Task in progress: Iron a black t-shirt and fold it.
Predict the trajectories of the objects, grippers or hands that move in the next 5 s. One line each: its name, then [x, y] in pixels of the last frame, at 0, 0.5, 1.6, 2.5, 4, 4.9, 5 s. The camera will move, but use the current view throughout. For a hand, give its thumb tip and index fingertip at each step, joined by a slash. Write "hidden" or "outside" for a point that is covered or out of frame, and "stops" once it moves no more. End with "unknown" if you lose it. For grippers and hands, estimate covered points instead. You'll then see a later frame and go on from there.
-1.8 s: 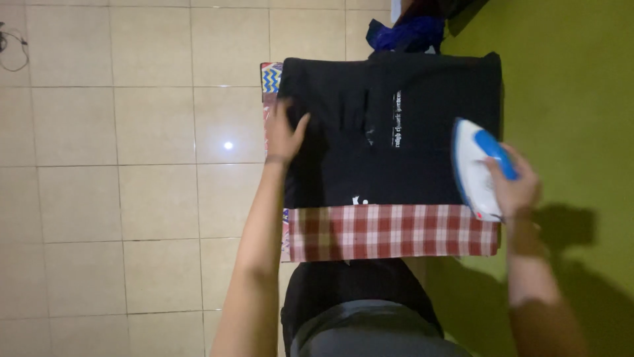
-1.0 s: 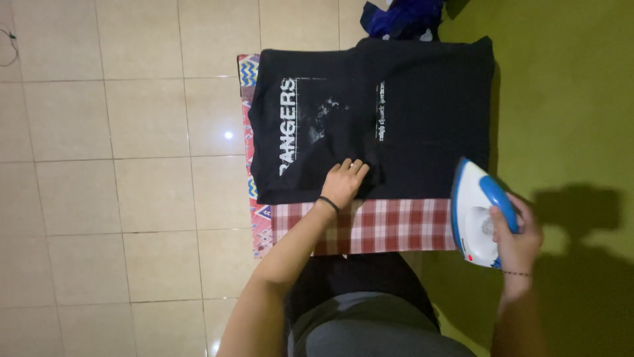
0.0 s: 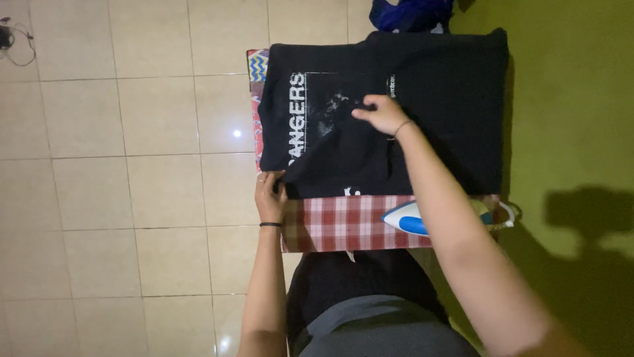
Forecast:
blue and white iron: [432, 216] [432, 216] [432, 216] [448, 212] [462, 201] [450, 216] [450, 216]
left hand: [280, 184]/[281, 173] [280, 181]/[278, 173] [289, 186]/[291, 179] [296, 173]/[286, 171] [325, 182]/[319, 159] [350, 190]/[356, 165] [344, 184]/[350, 160]
right hand: [356, 118]/[367, 113] [373, 126]/[377, 114] [353, 150]/[356, 122] [434, 237]/[438, 213] [445, 210]/[455, 188] [472, 196]/[474, 210] [473, 190]/[478, 200]

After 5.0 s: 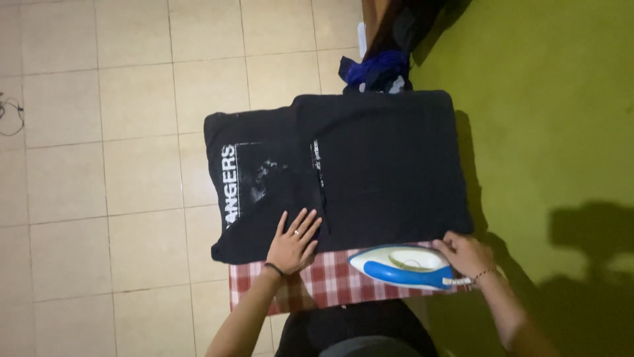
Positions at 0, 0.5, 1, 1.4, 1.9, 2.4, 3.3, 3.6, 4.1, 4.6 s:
black printed t-shirt: [337, 174] [336, 204] [350, 194] [334, 177] [344, 195] [334, 196] [340, 193] [340, 190] [346, 191] [351, 197]
left hand: [312, 239]/[316, 215] [232, 129]/[216, 141] [218, 130]/[206, 133] [171, 142]/[168, 121] [217, 192]/[211, 182] [235, 216]/[206, 196] [230, 173]/[194, 170] [215, 158]/[202, 157] [204, 156]/[205, 157] [220, 272]/[224, 270]
right hand: [437, 236]/[444, 245] [433, 110]/[452, 102] [459, 101]/[461, 93] [475, 123]/[469, 111] [461, 171]/[466, 163] [462, 172]/[472, 175] [417, 237]/[422, 229] [387, 285]/[395, 256] [414, 193]/[416, 181] [432, 190]/[428, 186]

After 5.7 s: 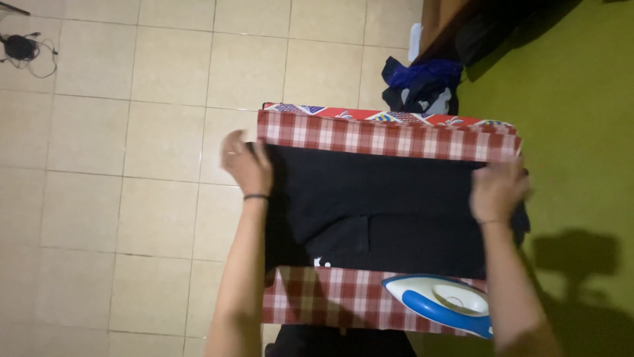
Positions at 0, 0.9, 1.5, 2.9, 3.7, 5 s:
black printed t-shirt: [386, 211] [377, 207] [394, 200] [374, 204] [374, 204] [388, 205]
blue and white iron: [443, 302] [443, 302] [418, 242] [461, 176] [483, 191] [386, 294]
left hand: [265, 144]/[252, 135] [351, 181]/[340, 151] [267, 202]/[260, 196] [315, 173]/[299, 146] [354, 170]/[331, 147] [275, 264]/[265, 246]
right hand: [488, 169]/[506, 156] [517, 199]/[527, 200] [409, 243]/[424, 206] [448, 166]/[460, 148] [489, 161]/[504, 169] [358, 312]/[358, 283]

